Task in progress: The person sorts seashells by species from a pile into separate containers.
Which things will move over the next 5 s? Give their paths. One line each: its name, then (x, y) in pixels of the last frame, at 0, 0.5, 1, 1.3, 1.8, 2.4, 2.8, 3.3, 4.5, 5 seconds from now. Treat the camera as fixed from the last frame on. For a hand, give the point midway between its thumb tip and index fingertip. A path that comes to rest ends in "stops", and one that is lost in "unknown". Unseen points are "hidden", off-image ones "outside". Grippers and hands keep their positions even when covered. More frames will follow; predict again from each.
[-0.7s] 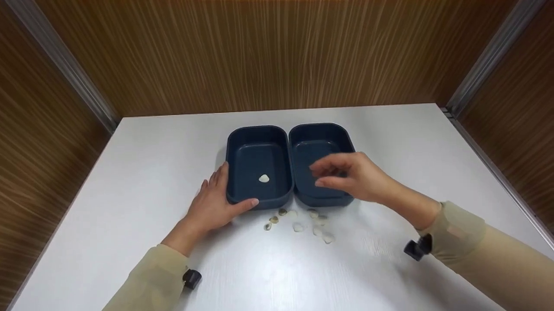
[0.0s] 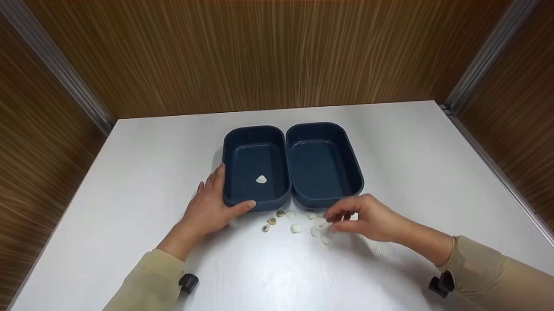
white clam shell: (326, 239) (326, 239) (326, 239) (326, 239) (326, 239) (326, 239) (327, 239) (327, 238) (332, 235) (327, 217)
right hand: (333, 222) (333, 234) (331, 238) (331, 238) (331, 239) (331, 238) (332, 238) (331, 237) (337, 236) (331, 217)

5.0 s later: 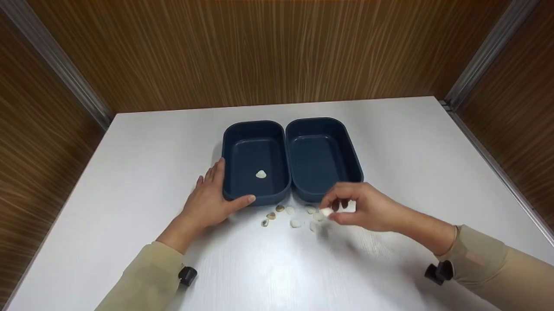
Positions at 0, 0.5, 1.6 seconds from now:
white clam shell: (326, 211) (291, 170) (260, 148)
right hand: (330, 211) (298, 169) (266, 147)

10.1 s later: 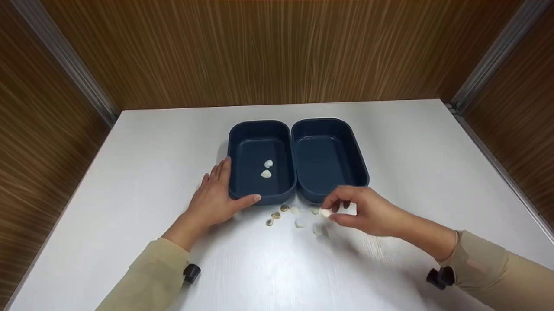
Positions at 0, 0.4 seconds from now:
white clam shell: (325, 213) (311, 182)
right hand: (332, 212) (320, 183)

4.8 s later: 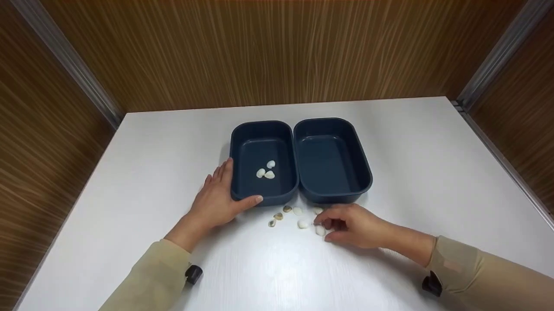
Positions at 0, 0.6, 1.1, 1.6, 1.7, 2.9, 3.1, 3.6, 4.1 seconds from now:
round white seashell: (320, 230) (320, 230) (321, 231) (322, 231) (322, 231) (324, 228) (324, 221) (313, 195) (295, 170)
right hand: (325, 229) (325, 229) (325, 230) (326, 230) (326, 230) (330, 228) (329, 221) (320, 194) (301, 169)

